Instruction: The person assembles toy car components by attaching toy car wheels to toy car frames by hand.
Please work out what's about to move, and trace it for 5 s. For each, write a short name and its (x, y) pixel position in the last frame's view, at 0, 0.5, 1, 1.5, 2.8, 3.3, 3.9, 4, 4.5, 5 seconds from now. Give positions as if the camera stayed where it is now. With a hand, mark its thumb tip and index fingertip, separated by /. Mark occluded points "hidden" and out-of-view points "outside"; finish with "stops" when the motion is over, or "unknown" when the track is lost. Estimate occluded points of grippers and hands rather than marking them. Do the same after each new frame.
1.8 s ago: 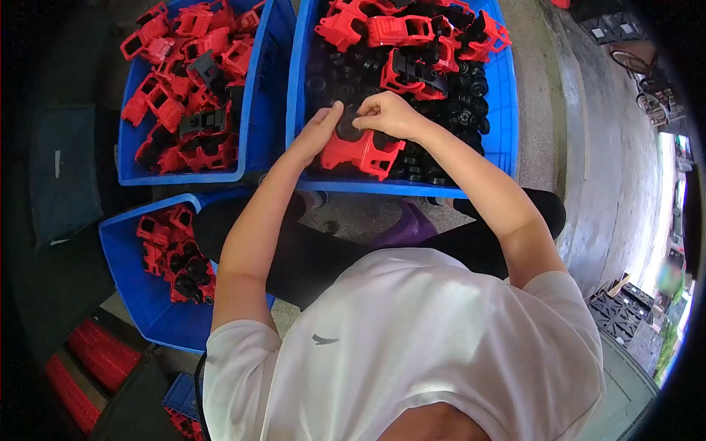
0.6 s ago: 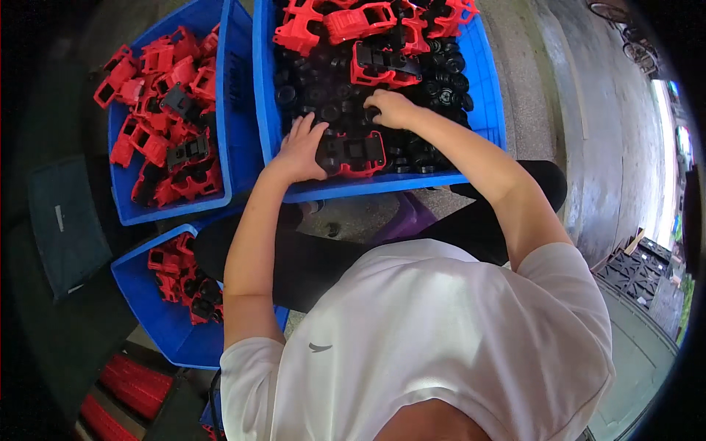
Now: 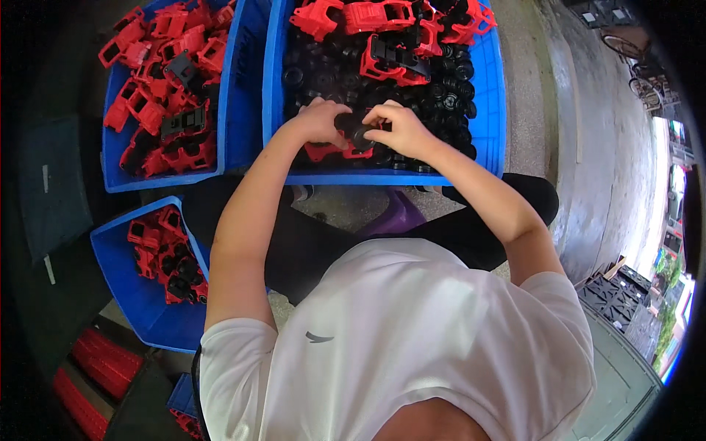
red toy car frame: (339, 140) (336, 140) (343, 139) (344, 141) (133, 226) hidden hidden hidden hidden hidden
red toy car frame: (395, 61) (395, 61) (395, 61) (395, 61) (392, 58) (355, 121) (366, 131) (363, 131) (353, 131) (346, 121)
left hand: (342, 149)/(347, 110) (343, 149)/(346, 112) (347, 158)/(352, 128) (347, 158)/(348, 113) (139, 221)/(115, 209) (344, 124)/(326, 76) (356, 144)/(353, 85) (354, 143)/(347, 86) (348, 135)/(336, 95) (332, 87)/(321, 95)
right hand: (368, 134)/(368, 120) (359, 133)/(362, 120) (374, 105)/(373, 94) (363, 120)/(366, 109) (386, 72)/(390, 42) (365, 134)/(352, 94) (363, 103)/(364, 96) (360, 106)/(361, 98) (374, 87)/(368, 88) (396, 89)/(398, 79)

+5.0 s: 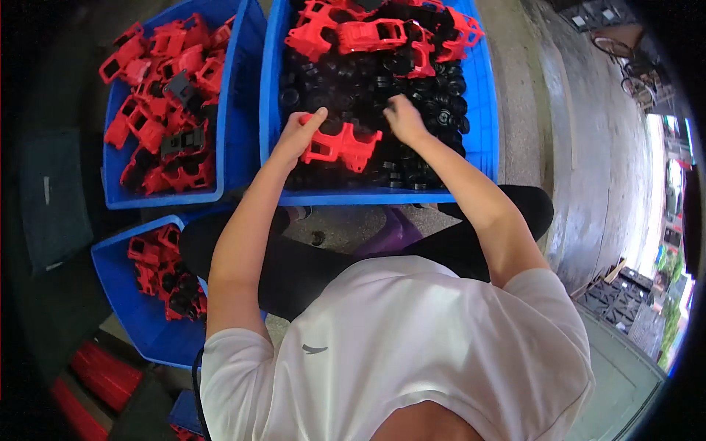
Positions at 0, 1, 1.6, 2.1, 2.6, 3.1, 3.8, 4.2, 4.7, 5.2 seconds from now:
red toy car frame: (340, 142) (346, 161) (338, 161) (334, 153) (325, 154) (329, 155) (327, 156) (334, 156) stops
black toy wheel: hidden hidden hidden (399, 122) (349, 148) (354, 152) hidden hidden hidden hidden
left hand: (325, 108)/(315, 116) (338, 171)/(332, 127) (322, 172)/(327, 124) (339, 171)/(347, 131) (333, 168)/(337, 125) (339, 167)/(332, 124) (341, 165)/(333, 136) (349, 174)/(348, 143) stops
right hand: (388, 108)/(390, 98) (340, 162)/(339, 131) (354, 120)/(352, 111) (400, 127)/(402, 119) (359, 161)/(358, 155) (358, 165)/(354, 149) (360, 134)/(354, 126) (379, 118)/(378, 102) (383, 108)/(377, 101) (377, 111)/(369, 105)

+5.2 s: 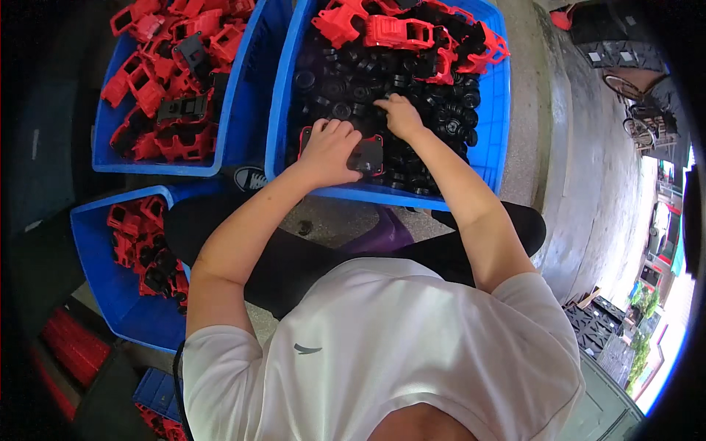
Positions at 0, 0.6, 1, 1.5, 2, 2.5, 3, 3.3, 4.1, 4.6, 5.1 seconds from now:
red toy car frame: (342, 152) (341, 149) (342, 151) (346, 153) (108, 180) hidden hidden hidden hidden hidden hidden
red toy car frame: (441, 58) (441, 58) (441, 58) (441, 58) (452, 59) (421, 109) (371, 132) (348, 122) (382, 155) (348, 148) (356, 153)
red toy car frame: (398, 33) (398, 33) (398, 33) (398, 33) (398, 33) (389, 54) (372, 84) stops
black toy wheel: hidden hidden hidden hidden hidden hidden hidden hidden hidden (402, 130) (379, 125)
left hand: (355, 172)/(357, 139) (356, 170)/(358, 114) (354, 173)/(358, 116) (345, 173)/(356, 138) (114, 182)/(78, 174) (303, 102)/(294, 66) (345, 95)/(345, 91) (332, 95)/(319, 84) (365, 170)/(370, 115) (347, 132)/(333, 105) (346, 112)/(336, 113)
right hand: (389, 109)/(381, 102) (366, 125)/(365, 114) (367, 157)/(361, 130) (361, 181)/(364, 133) (436, 87)/(445, 72) (450, 94)/(435, 108) (416, 109)/(396, 122) (387, 157)/(387, 151) (373, 125)/(366, 123) (401, 135)/(402, 125) (385, 119)/(388, 124)

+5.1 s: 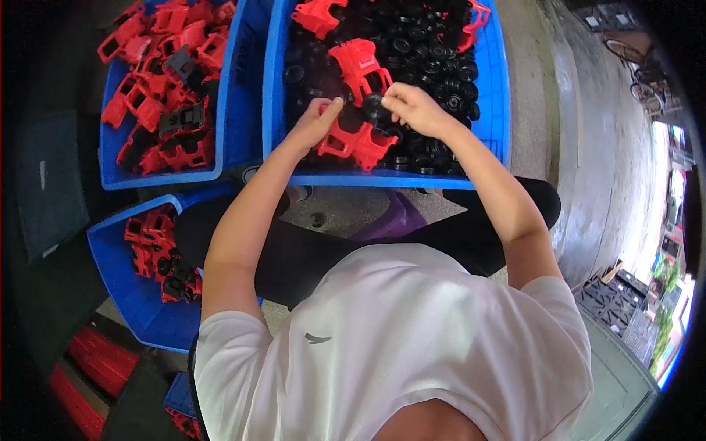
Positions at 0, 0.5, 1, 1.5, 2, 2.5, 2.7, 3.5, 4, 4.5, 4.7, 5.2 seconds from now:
red toy car frame: (356, 139) (359, 140) (363, 139) (364, 140) (365, 140) (371, 140) (370, 140) (361, 141) (356, 141) (357, 135) (359, 134) (349, 140)
black toy wheel: (375, 108) (358, 121) (363, 123) (362, 124) (362, 125) hidden hidden hidden hidden hidden hidden hidden
left hand: (341, 100)/(333, 103) (346, 106)/(339, 108) (353, 111)/(343, 107) (352, 113)/(346, 106) (352, 114)/(346, 106) (354, 159)/(359, 106) (347, 161)/(354, 111) (344, 160)/(355, 116) (352, 151)/(366, 116) (362, 158)/(362, 120) (365, 157)/(367, 122) (356, 162)/(357, 126)
right hand: (381, 102)/(385, 106) (361, 114)/(360, 112) (368, 124)/(367, 117) (368, 125)/(367, 117) (368, 124)/(365, 116) (364, 164)/(362, 104) (356, 163)/(357, 117) (449, 110)/(446, 104) (385, 152)/(384, 140) (379, 145)/(378, 132) (421, 86)/(418, 77) (387, 112)/(391, 101)

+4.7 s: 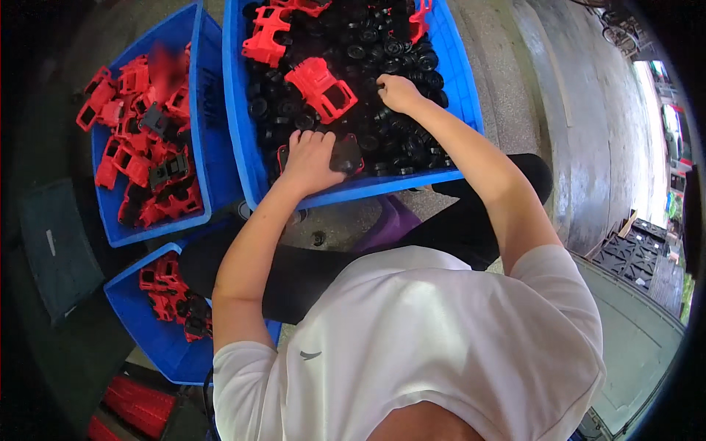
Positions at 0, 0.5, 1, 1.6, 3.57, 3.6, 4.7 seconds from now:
red toy car frame: (321, 157) (315, 164) (315, 164) (314, 163) (139, 212) (139, 212) hidden
red toy car frame: (321, 88) (321, 88) (321, 88) (321, 88) (313, 98) (308, 101) (325, 158)
black toy wheel: hidden (350, 119) (331, 133) (333, 131) hidden hidden hidden
left hand: (337, 174)/(332, 140) (330, 181)/(322, 147) (332, 179)/(318, 141) (332, 178)/(318, 133) (149, 236)/(125, 221) (157, 210)/(137, 189) (310, 177)/(298, 121)
right hand: (379, 90)/(375, 81) (349, 125)/(351, 113) (331, 140)/(330, 129) (334, 137)/(333, 126) (334, 103)/(326, 99) (331, 108)/(322, 106) (352, 115)/(346, 107)

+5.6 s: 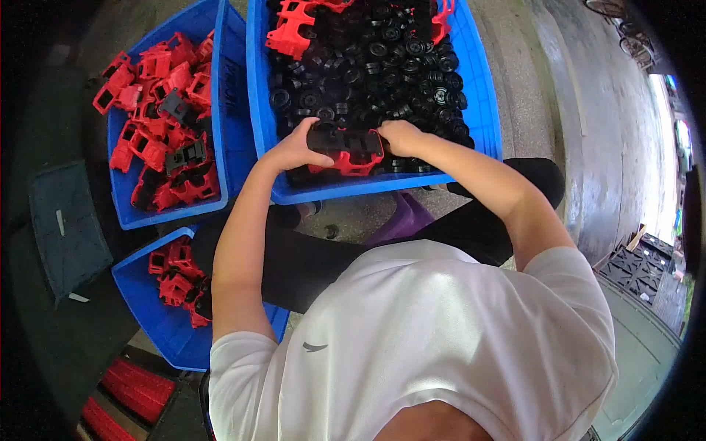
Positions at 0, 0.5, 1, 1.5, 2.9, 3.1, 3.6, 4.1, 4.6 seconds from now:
black toy wheel: hidden (378, 125) (342, 151) (341, 146) hidden hidden hidden hidden hidden
left hand: (329, 160)/(320, 120) (332, 165)/(323, 122) (330, 156)/(323, 125) (333, 157)/(323, 125) (339, 151)/(339, 113) (341, 155)/(342, 117) (338, 155)/(340, 117) (344, 163)/(342, 124) (354, 168)/(354, 140)
right hand: (387, 142)/(381, 138) (382, 125)/(383, 117) (347, 149)/(349, 140) (346, 149)/(352, 140) (368, 137)/(360, 123) (361, 143)/(352, 129) (360, 145)/(354, 130) (361, 151)/(351, 128) (384, 107)/(373, 98)

